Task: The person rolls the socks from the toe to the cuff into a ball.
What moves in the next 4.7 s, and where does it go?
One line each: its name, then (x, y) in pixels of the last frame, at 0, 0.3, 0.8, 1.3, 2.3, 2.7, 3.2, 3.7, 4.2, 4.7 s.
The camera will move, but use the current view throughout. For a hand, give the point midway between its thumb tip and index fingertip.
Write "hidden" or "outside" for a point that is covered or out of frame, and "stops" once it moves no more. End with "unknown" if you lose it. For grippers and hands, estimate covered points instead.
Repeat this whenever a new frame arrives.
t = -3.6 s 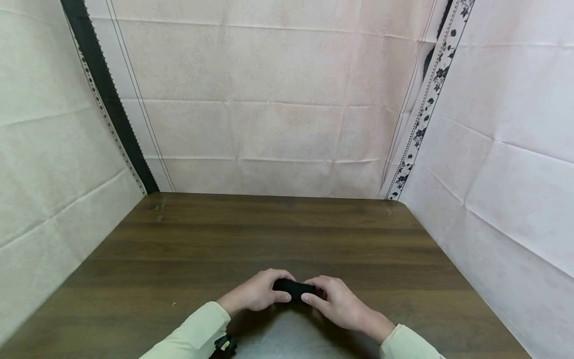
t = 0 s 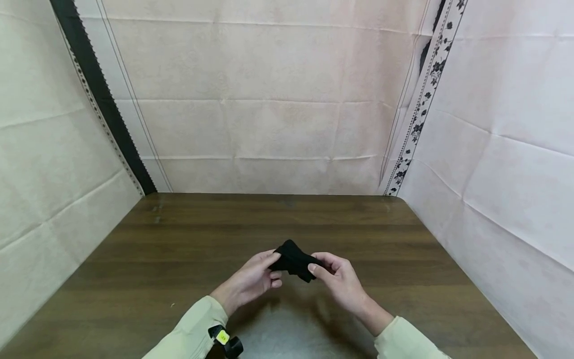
black socks: (295, 260) (293, 261) (293, 269) (287, 282) (292, 271) (291, 270) stops
left hand: (283, 254) (283, 253) (281, 259) (280, 272) stops
right hand: (306, 263) (304, 264) (303, 269) (293, 279) (295, 268) (294, 267) (295, 263) (302, 266) (307, 264) (309, 263)

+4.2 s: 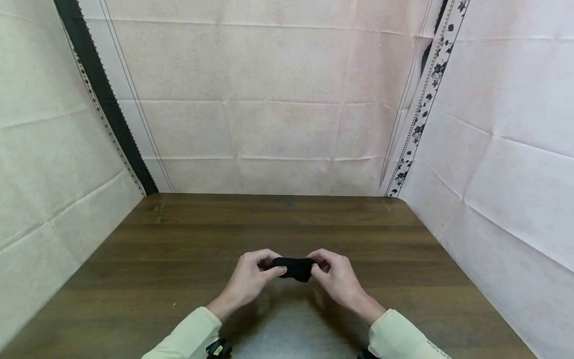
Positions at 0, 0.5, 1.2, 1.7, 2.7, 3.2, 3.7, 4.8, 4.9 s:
black socks: (295, 268) (295, 267) (295, 265) (293, 265) (290, 273) (288, 270) stops
right hand: (308, 265) (310, 263) (308, 263) (307, 258) (302, 262) (301, 265) (301, 267) (297, 262) (297, 261)

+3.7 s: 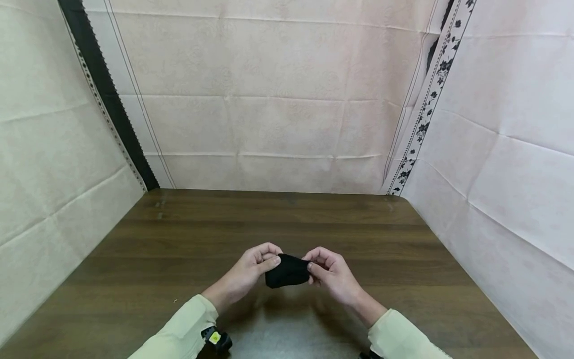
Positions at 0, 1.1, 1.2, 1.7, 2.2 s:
left hand: (280, 260) (277, 260) (276, 260) (278, 268) (274, 272)
right hand: (303, 265) (299, 261) (298, 260) (294, 254) (288, 255)

